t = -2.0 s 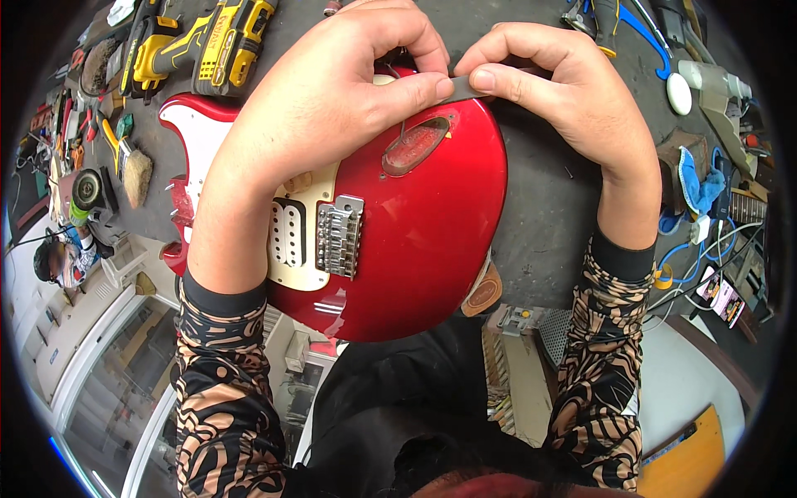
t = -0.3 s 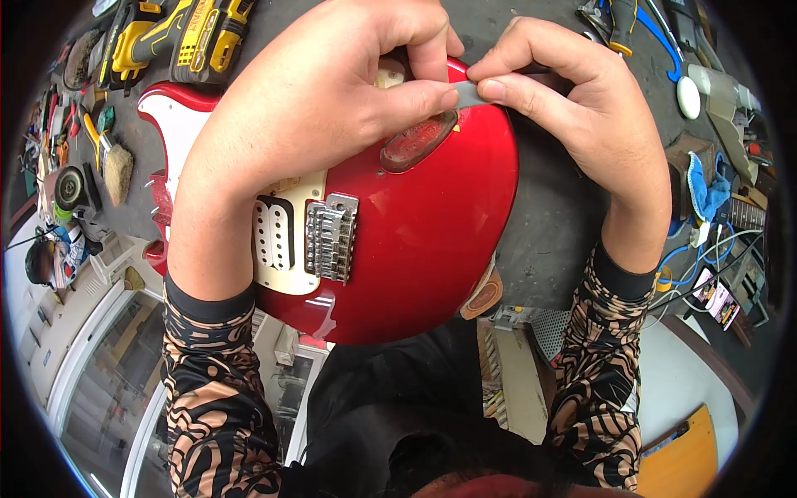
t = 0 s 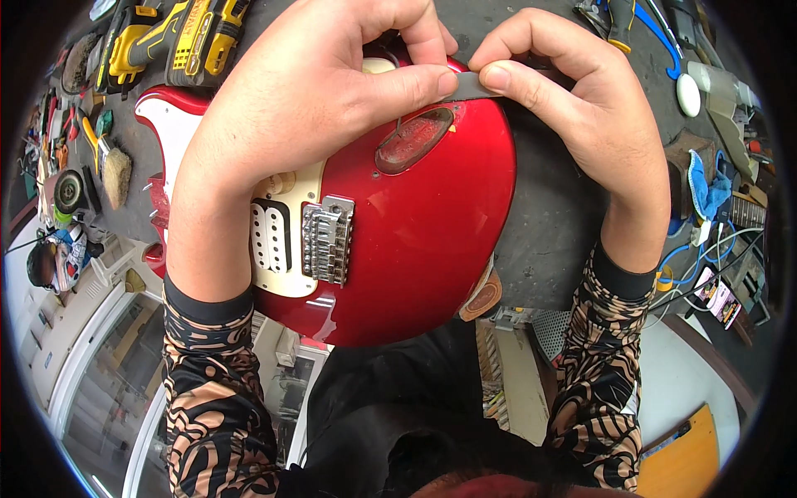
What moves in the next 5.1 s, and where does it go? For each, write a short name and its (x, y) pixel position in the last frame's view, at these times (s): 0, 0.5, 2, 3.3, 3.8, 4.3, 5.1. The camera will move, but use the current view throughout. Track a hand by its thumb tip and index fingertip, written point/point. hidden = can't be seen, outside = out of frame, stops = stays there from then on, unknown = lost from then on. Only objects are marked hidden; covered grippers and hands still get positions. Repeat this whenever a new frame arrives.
flat steel utility blade: (468, 86) (472, 86) (469, 92) (475, 94) (469, 98) (465, 103) (462, 109)
left hand: (455, 85)/(429, 77) (465, 87)/(432, 76) (458, 85)/(422, 79) (469, 83)/(437, 77) (469, 92)/(430, 84) (469, 100)/(421, 90) (462, 109)/(410, 96)
right hand: (492, 76)/(487, 70) (488, 78)/(484, 71) (482, 85)/(487, 79) (488, 88)/(502, 81) (481, 93)/(507, 88) (477, 98)/(508, 94) (475, 107)/(511, 103)

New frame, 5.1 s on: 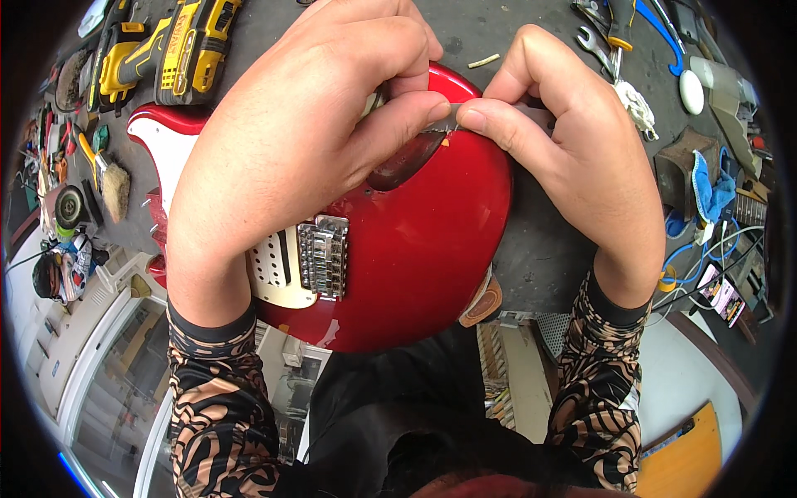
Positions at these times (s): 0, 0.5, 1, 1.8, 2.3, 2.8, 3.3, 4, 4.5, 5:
flat steel utility blade: (452, 120) (450, 122) (450, 119) (464, 119) (126, 143) (280, 344) (429, 425) (318, 395) (182, 205) (355, 170)
chrome guitar jack plate: hidden hidden hidden hidden (353, 33) (353, 33) (353, 33) (353, 33) (409, 68) (443, 189)
left hand: (452, 121)/(396, 111) (443, 124)/(392, 110) (447, 123)/(397, 110) (468, 109)/(433, 121) (84, 148)/(123, 122) (278, 378)/(296, 381) (403, 442)/(410, 435) (314, 412)/(314, 387) (164, 206)/(194, 231) (345, 159)/(358, 170)
right hand: (467, 115)/(505, 110) (461, 118)/(503, 110) (464, 115)/(504, 108) (518, 83)/(526, 84) (449, 233)/(418, 149) (499, 250)/(550, 166) (437, 451)/(438, 428) (469, 206)/(457, 173) (424, 97)/(454, 63) (426, 198)/(438, 137)

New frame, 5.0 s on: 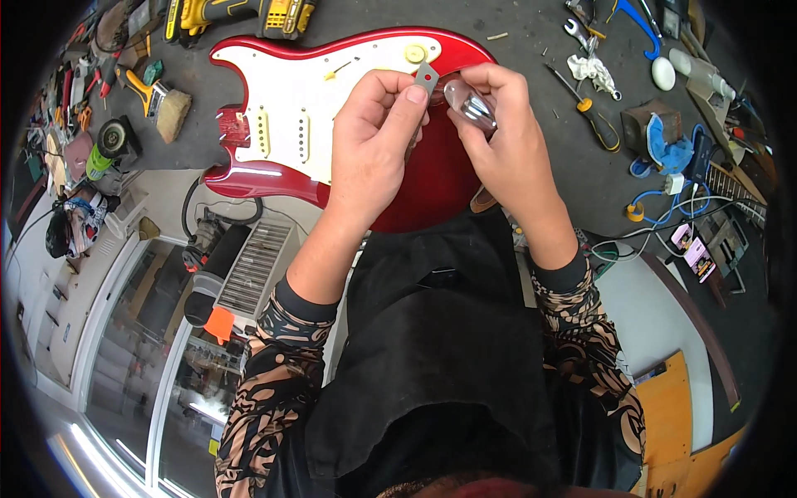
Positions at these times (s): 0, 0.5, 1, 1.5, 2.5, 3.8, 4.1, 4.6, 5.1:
flat steel utility blade: (421, 92) (379, 106) (437, 120) (438, 114) (429, 112) (430, 112) (429, 107) (435, 112) (432, 113)
chrome guitar jack plate: (471, 106) (449, 118) (451, 106) (459, 116) stops
left hand: (418, 85)/(421, 93) (362, 85)/(384, 93) (427, 120)/(429, 119) (430, 115)/(430, 122) (416, 109)/(420, 119) stops
right hand: (457, 113)/(467, 79) (457, 111)/(443, 105) (456, 112)/(439, 99) (445, 123)/(436, 104) (441, 119)/(439, 99) (458, 111)/(435, 100) stops

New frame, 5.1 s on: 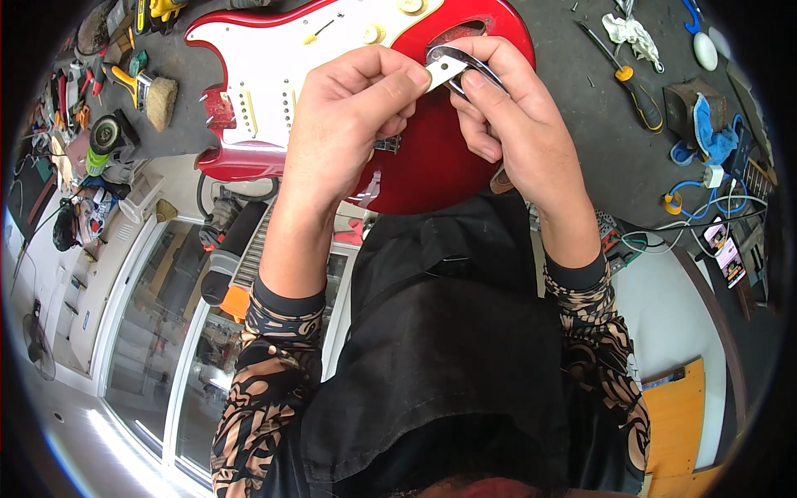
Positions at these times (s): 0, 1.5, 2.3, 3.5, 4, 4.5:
flat steel utility blade: (437, 73) (426, 23) (424, 59) (367, 55) (446, 41) (441, 43)
chrome guitar jack plate: (464, 70) (461, 94) (459, 78) (455, 47) (450, 54) (451, 57)
left hand: (416, 68)/(423, 81) (395, 16)/(377, 29) (395, 64)/(405, 73) (357, 1)/(383, 14) (417, 38)/(424, 50) (408, 36)/(416, 47)
right hand: (470, 73)/(444, 59) (466, 94)/(438, 79) (476, 68)/(435, 44) (454, 46)/(446, 40) (458, 53)/(455, 39) (459, 52)/(454, 39)

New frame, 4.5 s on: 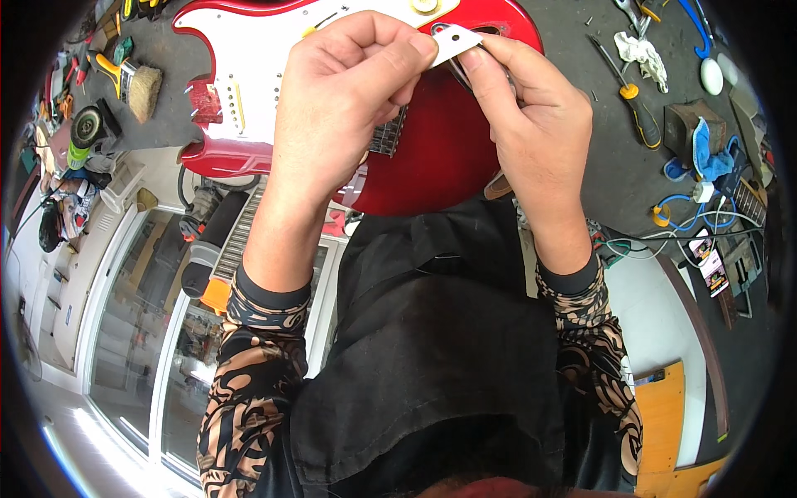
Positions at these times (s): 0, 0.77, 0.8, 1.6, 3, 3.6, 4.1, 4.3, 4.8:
flat steel utility blade: (446, 44) (433, 46) (435, 48) (414, 39) outside stops
chrome guitar jack plate: (462, 62) (463, 53) (463, 54) (458, 51) (494, 39) (514, 46) (511, 62) (504, 49) (469, 61)
left hand: (420, 38)/(426, 49) (410, 41)/(414, 53) (409, 42)/(414, 55) (382, 33)/(390, 45) (280, 233)/(265, 217) (100, 145)/(75, 125) (86, 162)/(71, 139) (89, 174)/(77, 142) (101, 170)/(99, 129)
right hand: (471, 58)/(467, 44) (469, 55)/(466, 42) (469, 55)/(466, 42) (465, 54)/(460, 38) (488, 48)/(483, 41) (542, 37)/(517, 37) (549, 45)/(518, 49) (535, 35)/(504, 38) (465, 53)/(471, 45)

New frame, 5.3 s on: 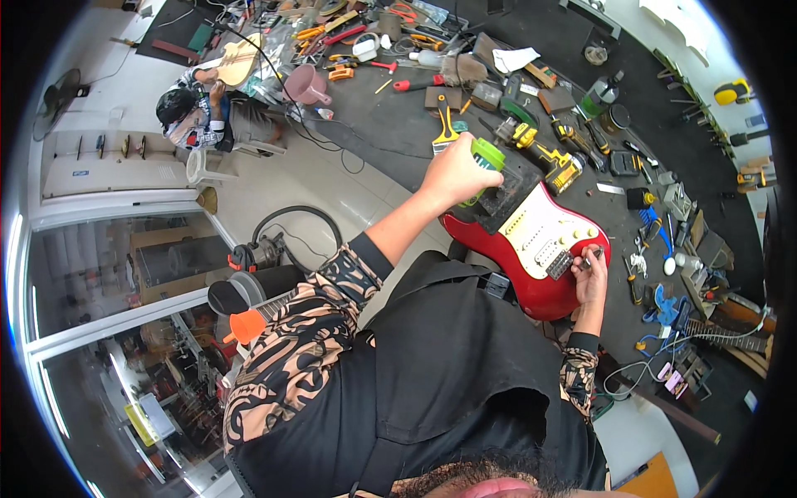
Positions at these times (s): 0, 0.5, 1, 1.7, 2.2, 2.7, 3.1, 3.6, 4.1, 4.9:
chrome guitar jack plate: (592, 258) (600, 252) (606, 258) (615, 264) stops
green mini bench grinder: (486, 161) (414, 135) (393, 127) (376, 124) stops
left hand: (498, 179)/(472, 150) (421, 150)/(406, 120) (382, 134)/(395, 114) (362, 135)/(364, 135) (365, 137)/(364, 135) (370, 137)/(368, 135) (371, 139)/(368, 136) (360, 162)/(351, 150) (369, 140)/(361, 123) (378, 134)/(392, 108)
right hand: (591, 251)/(592, 245) (595, 250)/(596, 246) (601, 253)/(605, 254) (608, 254)/(606, 258) (609, 256)/(607, 258) stops

